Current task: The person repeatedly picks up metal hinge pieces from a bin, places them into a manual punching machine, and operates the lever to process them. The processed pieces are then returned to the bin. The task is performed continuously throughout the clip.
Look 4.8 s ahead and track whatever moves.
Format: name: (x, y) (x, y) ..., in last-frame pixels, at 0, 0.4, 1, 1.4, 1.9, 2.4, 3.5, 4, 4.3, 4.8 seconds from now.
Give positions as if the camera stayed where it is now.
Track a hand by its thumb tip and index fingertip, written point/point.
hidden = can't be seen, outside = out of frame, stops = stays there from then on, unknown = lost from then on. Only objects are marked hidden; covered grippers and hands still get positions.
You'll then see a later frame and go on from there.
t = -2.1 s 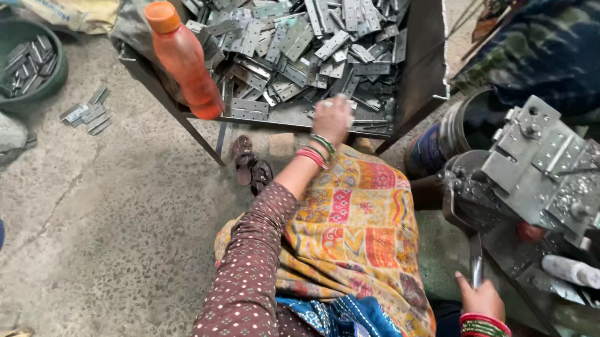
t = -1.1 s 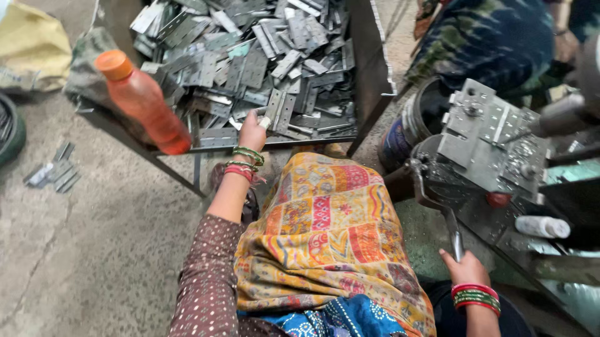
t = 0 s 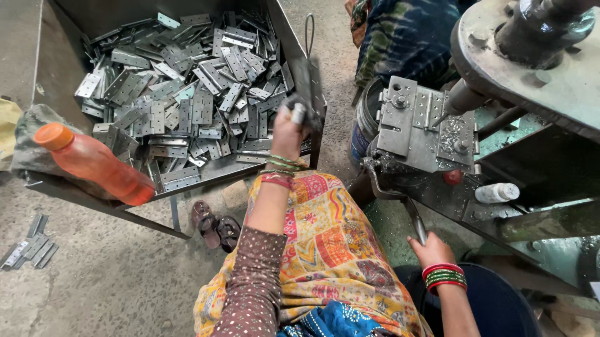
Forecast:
steel hinge with holes: (429, 110) (429, 110) (429, 110) (429, 110) (429, 110) (429, 104) (426, 93) (434, 87) (431, 93) (431, 93)
steel hinge with holes: (307, 94) (307, 91) (307, 116) (376, 131) (414, 150) (421, 137) (421, 126) (428, 120) (422, 130) (422, 159)
left hand: (303, 111)/(303, 103) (299, 116)/(300, 109) (302, 125)/(305, 125) (363, 144)/(366, 141) (408, 171)/(409, 148) (416, 157)/(414, 151) (415, 147)/(415, 141) (419, 144)/(418, 141) (417, 154)/(414, 149) (412, 180)/(414, 165)

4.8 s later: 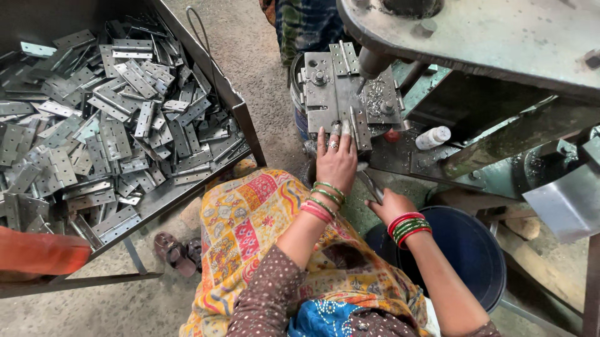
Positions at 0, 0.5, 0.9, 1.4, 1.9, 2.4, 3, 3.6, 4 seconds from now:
steel hinge with holes: (354, 128) (353, 113) (350, 98) (351, 91) (348, 95) (349, 94) (350, 90) (349, 77) (350, 77)
left hand: (351, 152)/(349, 136) (346, 137)/(346, 132) (346, 119)/(346, 116) (347, 118)/(347, 114) (343, 116)/(343, 111) (345, 117)/(345, 114) (347, 111)/(346, 111) (344, 104)/(343, 106) (346, 101)/(345, 104)
right hand: (366, 202)/(384, 202) (365, 202)/(385, 202) (366, 203)/(384, 202) (363, 207)/(375, 207) (363, 205)/(376, 203) (361, 206)/(372, 207) (365, 211)/(377, 212) (368, 207)/(382, 207) (365, 208)/(377, 209)

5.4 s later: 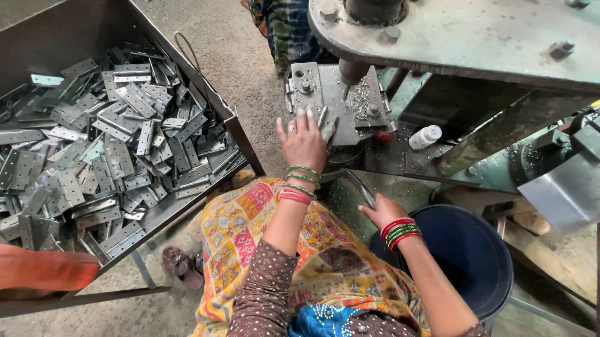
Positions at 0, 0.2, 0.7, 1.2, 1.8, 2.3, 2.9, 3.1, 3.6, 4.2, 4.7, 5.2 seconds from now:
bent steel machine lever: (360, 185) (358, 189) (351, 199) (357, 190) (357, 191) (358, 195) (364, 195) (364, 182) (367, 180) (364, 184) (363, 188) (361, 189)
steel hinge with holes: (322, 123) (334, 135) (333, 114) (333, 106) (329, 96) (333, 97) (331, 89) stops
steel hinge with holes: hidden hidden hidden hidden hidden hidden hidden hidden (137, 187) (155, 189) (287, 133) (338, 128)
left hand: (329, 130)/(311, 115) (340, 154)/(328, 136) (332, 132)/(328, 121) (333, 126)/(330, 120) (329, 119)/(327, 115) (330, 127)/(328, 124) (320, 131)/(320, 117) (255, 152)/(247, 138) (159, 197)/(151, 184) (147, 205)/(137, 186) (287, 144)/(291, 129) (339, 151)/(336, 135)
right hand: (360, 210)/(377, 209) (358, 209)/(375, 210) (354, 216)/(364, 212) (361, 215)/(375, 213) (359, 214)/(375, 215) (360, 216)/(374, 213) (364, 219)/(378, 222) (370, 207)/(389, 209) (372, 207)/(392, 210) (366, 207)/(385, 204) (365, 210)/(381, 206) (362, 210)/(379, 209)

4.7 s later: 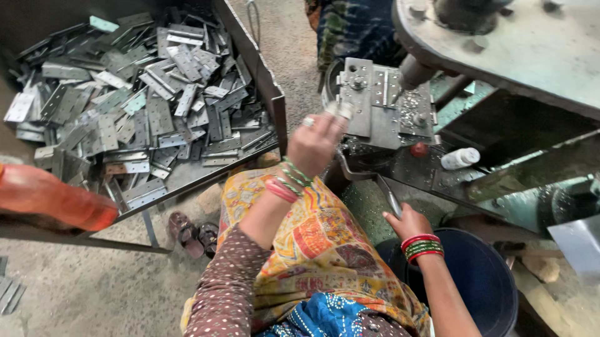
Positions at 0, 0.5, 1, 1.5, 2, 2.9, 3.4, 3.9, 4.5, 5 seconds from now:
bent steel machine lever: (387, 192) (385, 193) (384, 198) (384, 196) (382, 195) (376, 203) (382, 197) stops
steel hinge with holes: (385, 88) (385, 88) (386, 80) (383, 75) (380, 75) hidden hidden hidden hidden hidden
steel hinge with holes: (336, 117) (382, 126) (384, 115) (381, 110) (379, 112) (382, 96) (382, 89) (384, 95) (393, 124) (372, 120)
left hand: (333, 129)/(341, 115) (379, 148)/(379, 132) (379, 137)/(378, 128) (376, 132)/(375, 125) (373, 133)/(373, 131) (374, 118)/(373, 114) (376, 111)/(375, 113) (381, 123)/(376, 127) (395, 130)/(389, 120) (377, 140)/(366, 118)
right hand: (385, 214)/(401, 214) (382, 213)/(399, 216) (382, 219)/(390, 223) (382, 219)/(399, 221) (380, 219)/(397, 222) (373, 217)/(384, 219) (379, 219)/(393, 222) stops

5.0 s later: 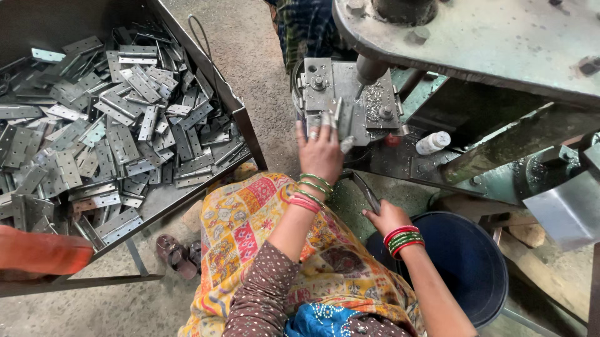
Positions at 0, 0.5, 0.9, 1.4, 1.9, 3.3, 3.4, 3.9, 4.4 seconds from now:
bent steel machine lever: (365, 190) (362, 193) (363, 195) (358, 194) (359, 197) (378, 180) (381, 180) (378, 181) (373, 184)
steel hinge with holes: (339, 118) (349, 111) (347, 116) (345, 99) (347, 93) (347, 83) stops
steel hinge with holes: hidden hidden hidden hidden hidden hidden hidden (161, 152) (155, 189)
left hand: (346, 139)/(332, 118) (347, 135)/(345, 130) (347, 135)/(345, 129) (345, 126)/(343, 125) (345, 120)/(342, 118) (171, 155)/(159, 143) (174, 156)/(161, 142) (167, 164)/(164, 158) (156, 199)/(149, 200)
right hand: (364, 212)/(382, 215) (363, 215)/(373, 216) (364, 216)/(376, 216) (358, 213)/(368, 212) (358, 216)/(369, 213) (381, 207)/(401, 212) (383, 207)/(400, 212) (380, 206)/(399, 213) (372, 208)/(392, 215)

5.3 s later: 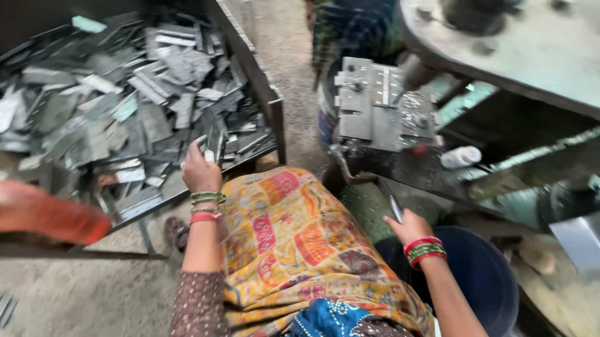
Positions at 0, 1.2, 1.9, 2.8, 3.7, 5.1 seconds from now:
bent steel machine lever: (389, 196) (386, 199) (379, 203) (383, 203) (392, 198) (388, 196)
steel hinge with holes: (386, 86) (388, 77) (387, 69) hidden hidden hidden
steel hinge with holes: (213, 148) (387, 120) (387, 106) (389, 102) (397, 144) (389, 118)
steel hinge with holes: (218, 142) (204, 155) stops
left hand: (207, 159)/(201, 140) (382, 143)/(379, 137) (383, 129)/(381, 127) (381, 126)/(379, 127) (389, 164)/(391, 149) (386, 143)/(383, 139)
right hand: (387, 220)/(403, 222) (381, 221)/(393, 223) (378, 221)/(390, 222) (382, 223)/(393, 225) (387, 218)/(400, 222) (385, 219)/(400, 223)

